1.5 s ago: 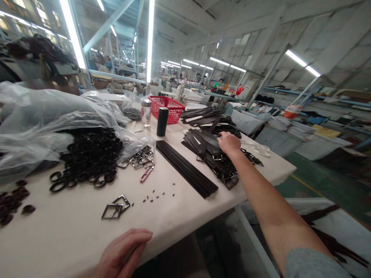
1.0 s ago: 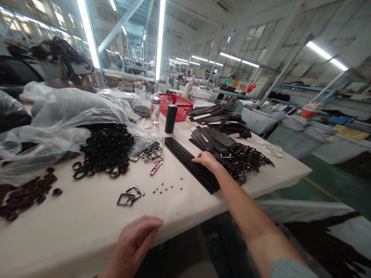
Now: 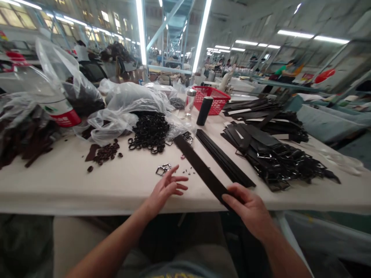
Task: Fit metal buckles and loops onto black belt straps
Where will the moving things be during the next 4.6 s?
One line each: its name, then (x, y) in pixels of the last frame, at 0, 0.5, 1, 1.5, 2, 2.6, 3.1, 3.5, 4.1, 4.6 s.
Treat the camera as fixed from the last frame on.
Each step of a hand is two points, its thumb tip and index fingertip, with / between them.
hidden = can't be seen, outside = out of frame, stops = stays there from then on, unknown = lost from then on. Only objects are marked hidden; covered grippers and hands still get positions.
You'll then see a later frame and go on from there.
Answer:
black belt strap: (204, 171) (183, 220) (180, 226) (187, 230) (208, 210) (222, 188) (220, 188) (210, 188) (204, 207) (202, 208)
black belt loop: hidden hidden hidden hidden hidden hidden (156, 150) (178, 169) (182, 196) (193, 199)
left hand: (176, 181)/(180, 168) (158, 198)/(157, 193) (164, 210)/(160, 208) (171, 228)/(174, 225) (170, 217)/(169, 224) (172, 144)/(170, 145) (155, 154)/(154, 154) (177, 166)/(172, 171) (186, 188)/(182, 189) (194, 198)/(198, 191)
right hand: (222, 195)/(222, 197) (203, 233)/(200, 220) (171, 230)/(171, 215) (174, 226)/(173, 228) (201, 208)/(198, 208) (217, 185)/(215, 185) (216, 185)/(214, 185) (205, 184)/(203, 183) (196, 204)/(193, 205) (197, 205)/(194, 204)

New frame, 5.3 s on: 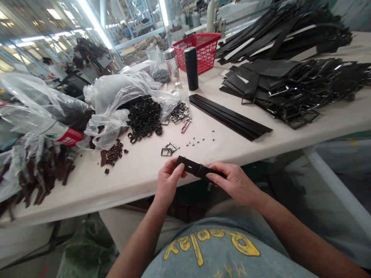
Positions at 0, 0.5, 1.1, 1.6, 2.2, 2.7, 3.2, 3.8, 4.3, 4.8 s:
black belt loop: (202, 171) (204, 173) (207, 176) (207, 170) (208, 170) (209, 168) (210, 169) (204, 174) (204, 169) hidden
metal buckle: (172, 148) (172, 148) (172, 148) (166, 143) (160, 144) (155, 138) (166, 147) (181, 155) (180, 157) (195, 161)
left hand: (184, 164)/(183, 161) (189, 170)/(186, 165) (169, 150)/(169, 148) (161, 141)/(163, 143) (163, 147)/(160, 144) (152, 136)/(152, 138) (166, 144)/(164, 143) (179, 149)/(181, 150) (180, 152)/(181, 151) (192, 161)/(195, 159)
right hand: (207, 174)/(206, 177) (197, 177)/(196, 169) (200, 179)/(199, 171) (201, 172)/(200, 165) (201, 172)/(201, 165) (203, 171)/(202, 164) (202, 172)/(203, 165) (197, 176)/(196, 169) (199, 171)/(198, 165) (198, 169)/(198, 162)

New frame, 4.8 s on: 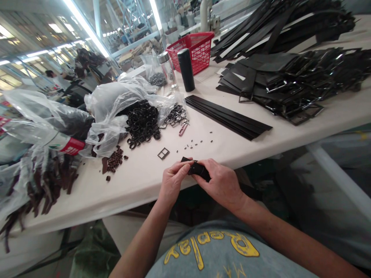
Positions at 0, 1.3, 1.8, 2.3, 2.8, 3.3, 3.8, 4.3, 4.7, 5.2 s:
black belt strap: (204, 172) (198, 174) (199, 176) (200, 177) (208, 173) (206, 184) (206, 189) (207, 198) (246, 188) (187, 152)
black belt loop: hidden hidden hidden hidden hidden hidden hidden hidden (232, 202) (187, 154)
metal buckle: (192, 165) (196, 177) (197, 176) (198, 177) (202, 171) (198, 183) (198, 187) (188, 191) (204, 214) (190, 181)
left hand: (189, 165)/(193, 163) (194, 170)/(177, 154) (193, 172)/(179, 157) (194, 174)/(180, 160) (176, 170)/(188, 169) (197, 191)/(199, 170) (195, 191)/(193, 188) (186, 191)/(184, 191) (202, 219)/(207, 217) (190, 181)/(195, 184)
right hand: (196, 173)/(196, 166) (196, 179)/(199, 187) (197, 180)/(201, 188) (196, 180)/(203, 190) (199, 173)/(202, 179) (199, 183)/(201, 189) (201, 189)/(211, 199) (214, 200)/(215, 202) (225, 182)/(232, 185) (205, 170)/(202, 171)

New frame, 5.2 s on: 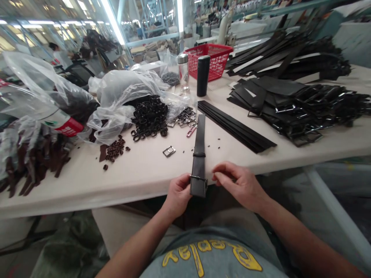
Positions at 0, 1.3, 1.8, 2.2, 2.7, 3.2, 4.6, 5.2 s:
black belt strap: (199, 153) (210, 140) (209, 138) (209, 138) (208, 137) (207, 139) (211, 142) (206, 147)
black belt loop: (199, 155) (210, 139) (210, 138) (210, 138) (211, 138) (212, 140) (218, 144) hidden
metal buckle: (199, 182) (218, 159) (217, 158) (217, 158) (216, 158) (215, 160) (220, 166) (223, 169)
black belt loop: hidden hidden hidden (163, 137) (159, 130) (206, 152) (218, 156) (218, 160)
left hand: (200, 182)/(202, 186) (166, 141)/(167, 142) (162, 137)/(162, 137) (164, 138)/(163, 139) (164, 125)/(158, 131) (207, 150)/(200, 154) (216, 162)/(219, 157) (203, 137)/(206, 142)
right hand: (216, 173)/(212, 175) (214, 156)/(210, 160) (213, 156)/(209, 161) (213, 156)/(209, 161) (214, 156)/(208, 160) (214, 155)/(208, 161) (222, 161)/(210, 163) (220, 165)/(215, 170)

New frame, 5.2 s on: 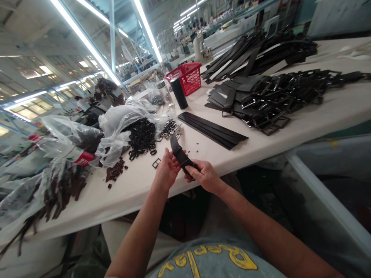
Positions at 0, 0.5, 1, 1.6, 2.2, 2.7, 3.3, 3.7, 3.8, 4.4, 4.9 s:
black belt strap: (179, 154) (167, 151) (166, 156) (179, 157) (239, 92) (229, 98) stops
black belt strap: hidden hidden hidden hidden hidden (210, 125) (207, 121) (176, 158) (166, 186) (181, 199) (179, 203)
left hand: (169, 147)/(178, 150) (177, 158)/(184, 156) (176, 164)/(183, 161) (182, 175)/(189, 168) (193, 200)/(200, 200) (195, 202)/(201, 201) (198, 207)/(203, 205) (162, 195)/(170, 172) (146, 190)/(159, 171) (154, 200)/(157, 194) (163, 202)/(166, 196)
right hand: (185, 167)/(186, 173) (182, 169)/(183, 174) (179, 172)/(180, 175) (188, 167)/(191, 172) (236, 95)/(242, 98) (208, 126)/(215, 125) (206, 122)/(212, 122) (197, 178)/(202, 178) (200, 195)/(204, 196) (195, 200)/(193, 192) (171, 208)/(169, 198)

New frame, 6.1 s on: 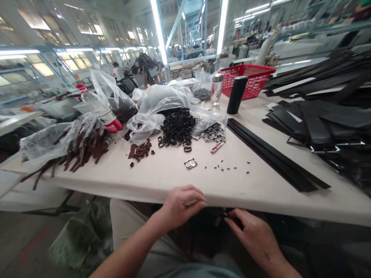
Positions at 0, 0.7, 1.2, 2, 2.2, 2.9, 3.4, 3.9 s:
black belt strap: (237, 221) (269, 241) (242, 204) (236, 215) (234, 215) (239, 216) (237, 215) (236, 221)
black belt loop: hidden (185, 147) (213, 184) (224, 204) (223, 206) (231, 212) (236, 214) (235, 219)
left hand: (206, 204)/(207, 207) (188, 149)/(188, 151) (213, 185)/(208, 191) (226, 200)/(231, 194) (219, 193)/(227, 191) (217, 196)/(213, 188) (211, 190)/(210, 188) (189, 165)/(190, 164)
right hand: (227, 217)/(227, 219) (258, 224)/(252, 230) (232, 197)/(233, 198) (230, 209)/(227, 208) (226, 213)/(225, 202) (228, 219)/(226, 203) (226, 213)/(224, 204) (223, 221)/(223, 213)

